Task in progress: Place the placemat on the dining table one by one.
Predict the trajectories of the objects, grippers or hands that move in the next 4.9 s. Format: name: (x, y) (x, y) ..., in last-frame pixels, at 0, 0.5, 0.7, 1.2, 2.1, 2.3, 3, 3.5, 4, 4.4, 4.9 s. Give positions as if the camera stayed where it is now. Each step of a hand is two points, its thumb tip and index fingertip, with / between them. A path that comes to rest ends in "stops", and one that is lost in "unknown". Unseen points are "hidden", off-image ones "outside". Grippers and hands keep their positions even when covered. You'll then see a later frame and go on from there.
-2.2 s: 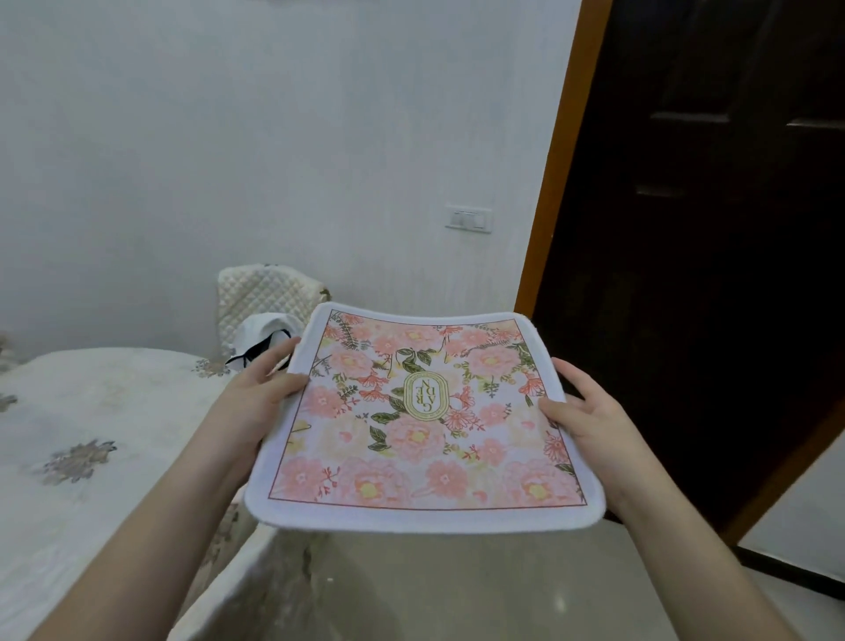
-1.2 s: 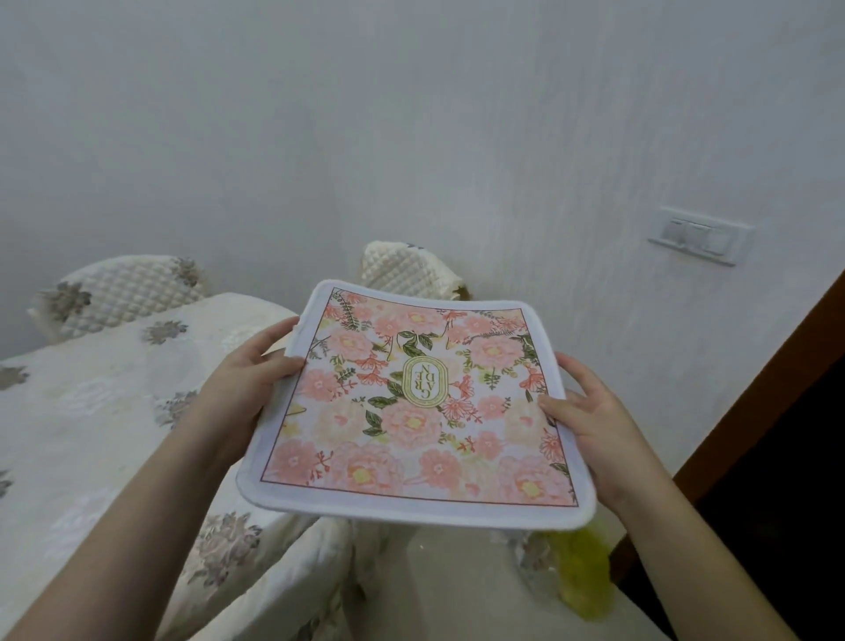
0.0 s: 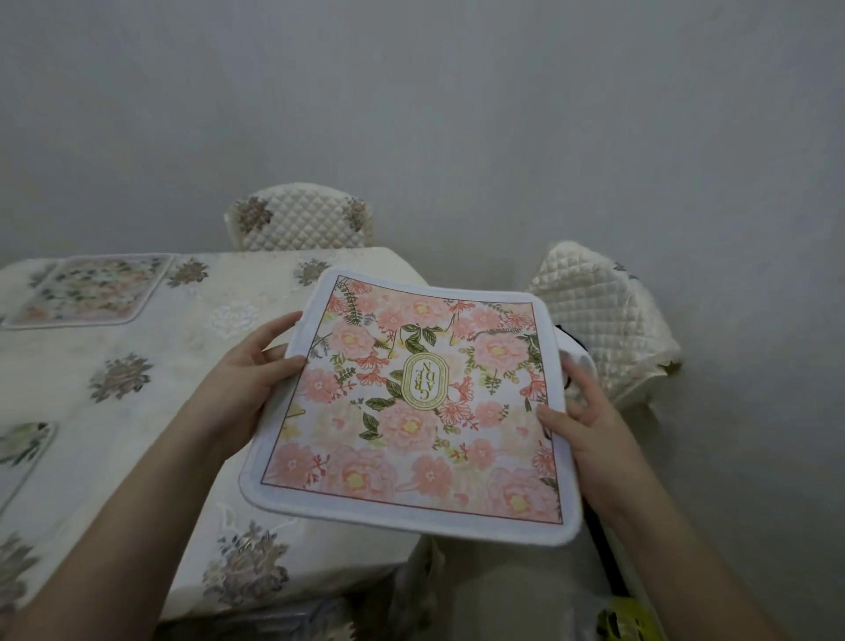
pink floral placemat: (421, 393) (373, 379) (334, 383) (241, 418) (202, 468) stops
left hand: (305, 358)/(308, 317) (261, 353)/(261, 315) (218, 364)/(215, 327) (119, 411)/(119, 388) (102, 459)/(101, 444) (102, 468)/(99, 455) (82, 485)/(63, 478) (125, 499)/(99, 502) (131, 499)/(95, 497) (121, 510)/(68, 520) (87, 546)/(49, 555)
right hand: (535, 409)/(549, 357) (473, 383)/(464, 352) (430, 379)/(422, 355) (332, 397)/(322, 387) (278, 452)/(276, 455) (282, 446)/(283, 455) (255, 417)/(262, 431) (108, 472)/(97, 476) (119, 482)/(99, 466) (143, 436)/(128, 414) (170, 411)/(159, 396)

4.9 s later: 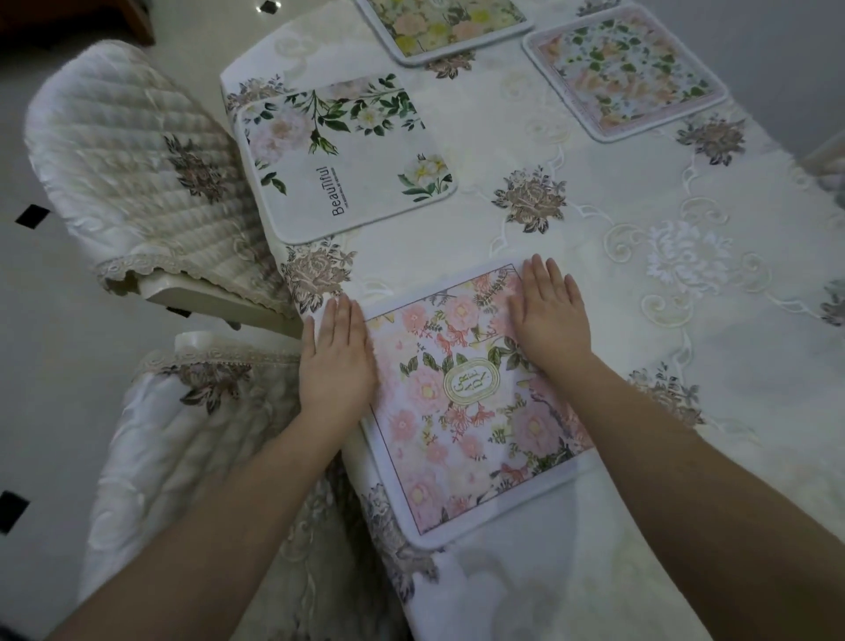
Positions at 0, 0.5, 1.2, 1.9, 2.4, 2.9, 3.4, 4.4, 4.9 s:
left hand: (363, 336)/(348, 303) (462, 455)/(450, 412) (410, 442)/(384, 390) (401, 423)/(376, 367) (475, 449)/(476, 359) (483, 523)/(489, 383) outside unknown
right hand: (521, 294)/(532, 263) (469, 424)/(469, 390) (562, 406)/(566, 367) (577, 441)/(602, 403) (625, 513)/(665, 456) outside/(829, 617) outside unknown

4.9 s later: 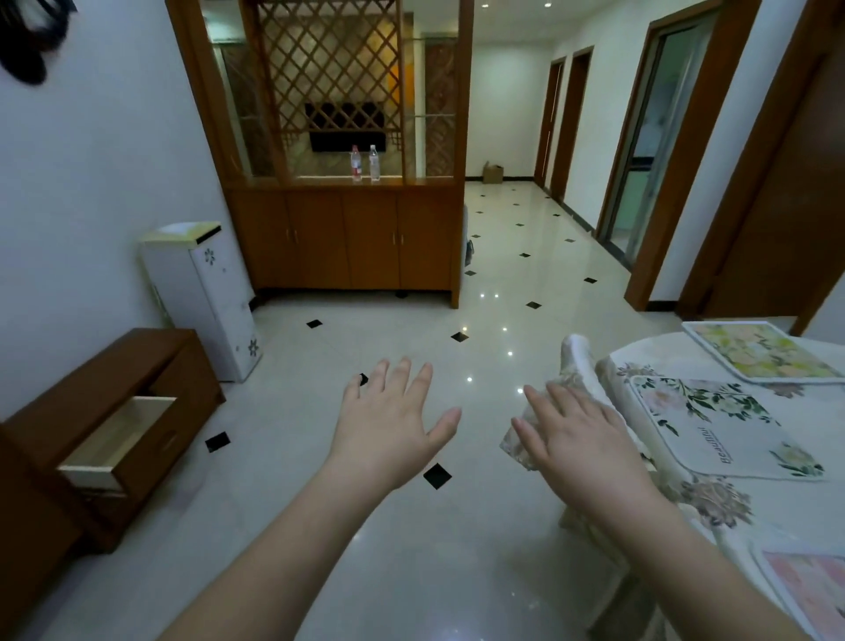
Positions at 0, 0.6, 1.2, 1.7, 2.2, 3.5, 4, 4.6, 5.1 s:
left hand: (454, 402)/(429, 353) (488, 294)/(469, 276) (396, 248)/(389, 239) (432, 230)/(428, 223) (477, 200)/(473, 196) (595, 187)/(600, 182) (673, 201)/(685, 195) (728, 213)/(749, 208) (761, 243)/(785, 249)
right hand: (517, 410)/(526, 375) (532, 301)/(534, 281) (428, 249)/(436, 241) (453, 236)/(463, 221) (498, 207)/(504, 209) (609, 195)/(625, 191) (679, 208)/(697, 211) (723, 227)/(741, 236) (750, 256)/(772, 266)

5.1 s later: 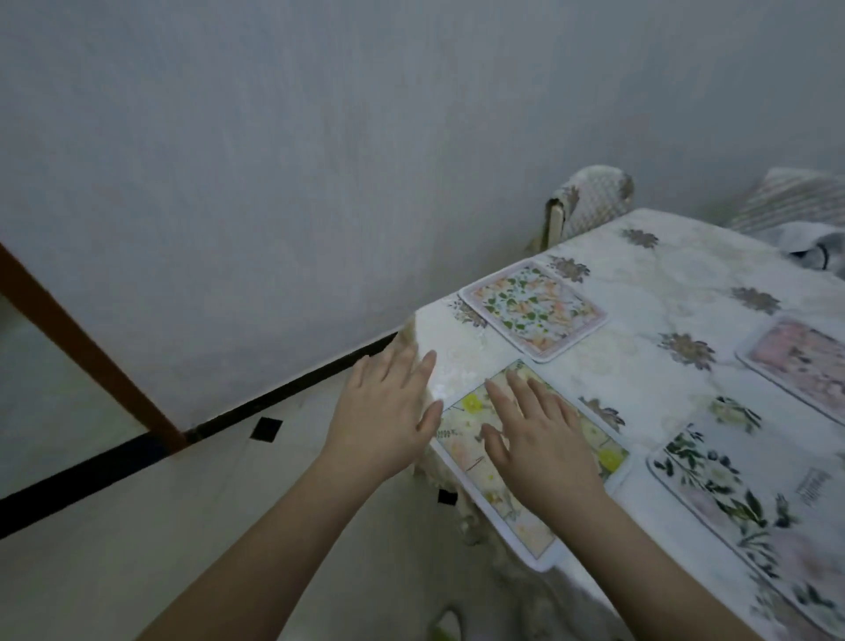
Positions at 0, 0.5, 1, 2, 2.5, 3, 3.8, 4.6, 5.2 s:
yellow-green floral placemat: (526, 456) (526, 456) (526, 456) (523, 441) (527, 436) (526, 440) (486, 295) (383, 165) (446, 130)
left hand: (436, 399)/(423, 360) (496, 365)/(493, 343) (502, 375)/(512, 363) (484, 413)/(497, 379) (489, 398)/(506, 374) (483, 392)/(487, 370) (433, 262)/(438, 237) (339, 140)/(347, 123) (406, 109)/(412, 98)
right hand: (488, 426)/(495, 390) (531, 384)/(540, 363) (540, 397)/(570, 381) (537, 465)/(597, 476) (571, 473)/(620, 488) (583, 492)/(615, 485) (553, 330)/(576, 312) (439, 181)/(454, 164) (501, 142)/(514, 127)

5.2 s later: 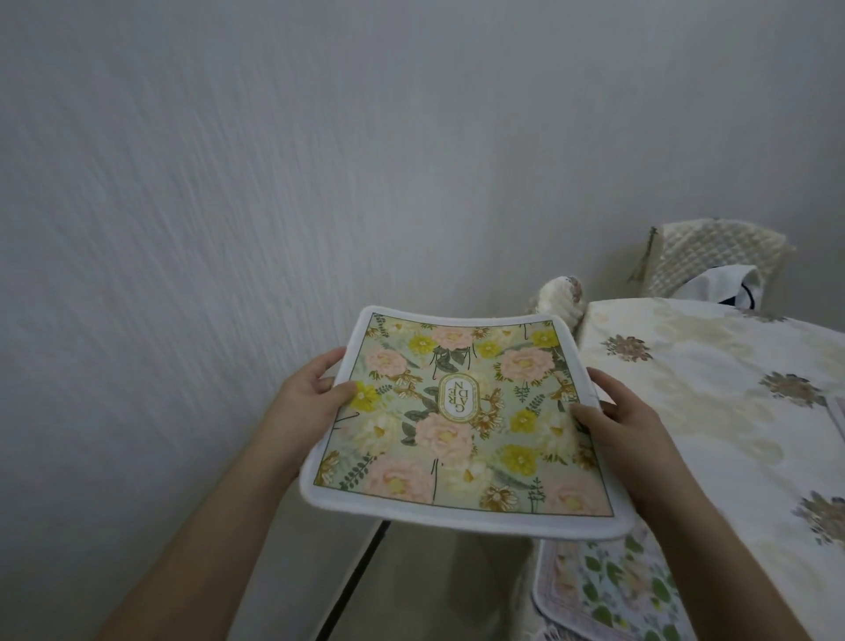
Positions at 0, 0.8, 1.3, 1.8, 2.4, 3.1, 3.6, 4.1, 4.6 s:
yellow-green floral placemat: (458, 404) (447, 325) (516, 302) (554, 267) (594, 254) (691, 302) (696, 351) (659, 375) (653, 380)
left hand: (357, 383)/(354, 350) (382, 300)/(387, 278) (459, 275)/(467, 260) (502, 244)/(507, 232) (557, 232)/(566, 223) (665, 270)/(679, 263) (686, 322)/(699, 322) (660, 345)/(671, 349) (648, 350)/(665, 350)
right hand: (576, 404)/(575, 364) (527, 333)/(535, 309) (593, 313)/(603, 292) (621, 278)/(632, 261) (647, 268)/(664, 253) (734, 332)/(768, 332) (712, 380)/(727, 386) (660, 408)/(664, 409) (657, 415)/(657, 415)

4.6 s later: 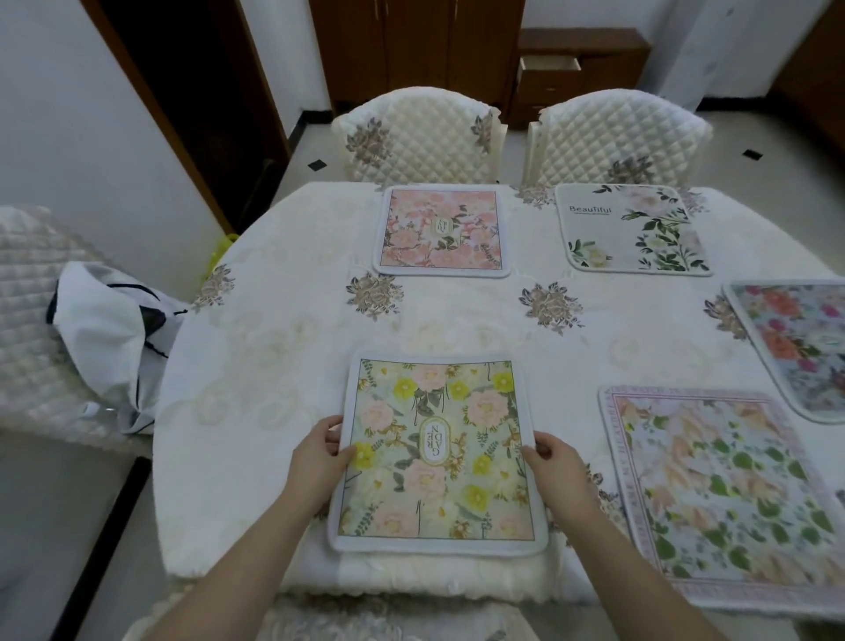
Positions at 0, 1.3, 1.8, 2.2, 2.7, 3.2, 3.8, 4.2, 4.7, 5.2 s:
left hand: (354, 447)/(344, 420) (414, 399)/(409, 374) (425, 401)/(423, 369) (420, 402)/(414, 368) (373, 409)/(371, 373) (421, 430)/(412, 402) (388, 473)/(384, 429) (390, 493)/(388, 456) (385, 520)/(381, 469) (356, 531)/(353, 477)
right hand: (525, 447)/(516, 445) (441, 385)/(445, 364) (446, 388)/(453, 362) (487, 388)/(492, 363) (499, 391)/(506, 362) (432, 439)/(441, 414) (493, 467)/(505, 426) (469, 479)/(481, 439) (464, 522)/(463, 477) (518, 536)/(528, 488)

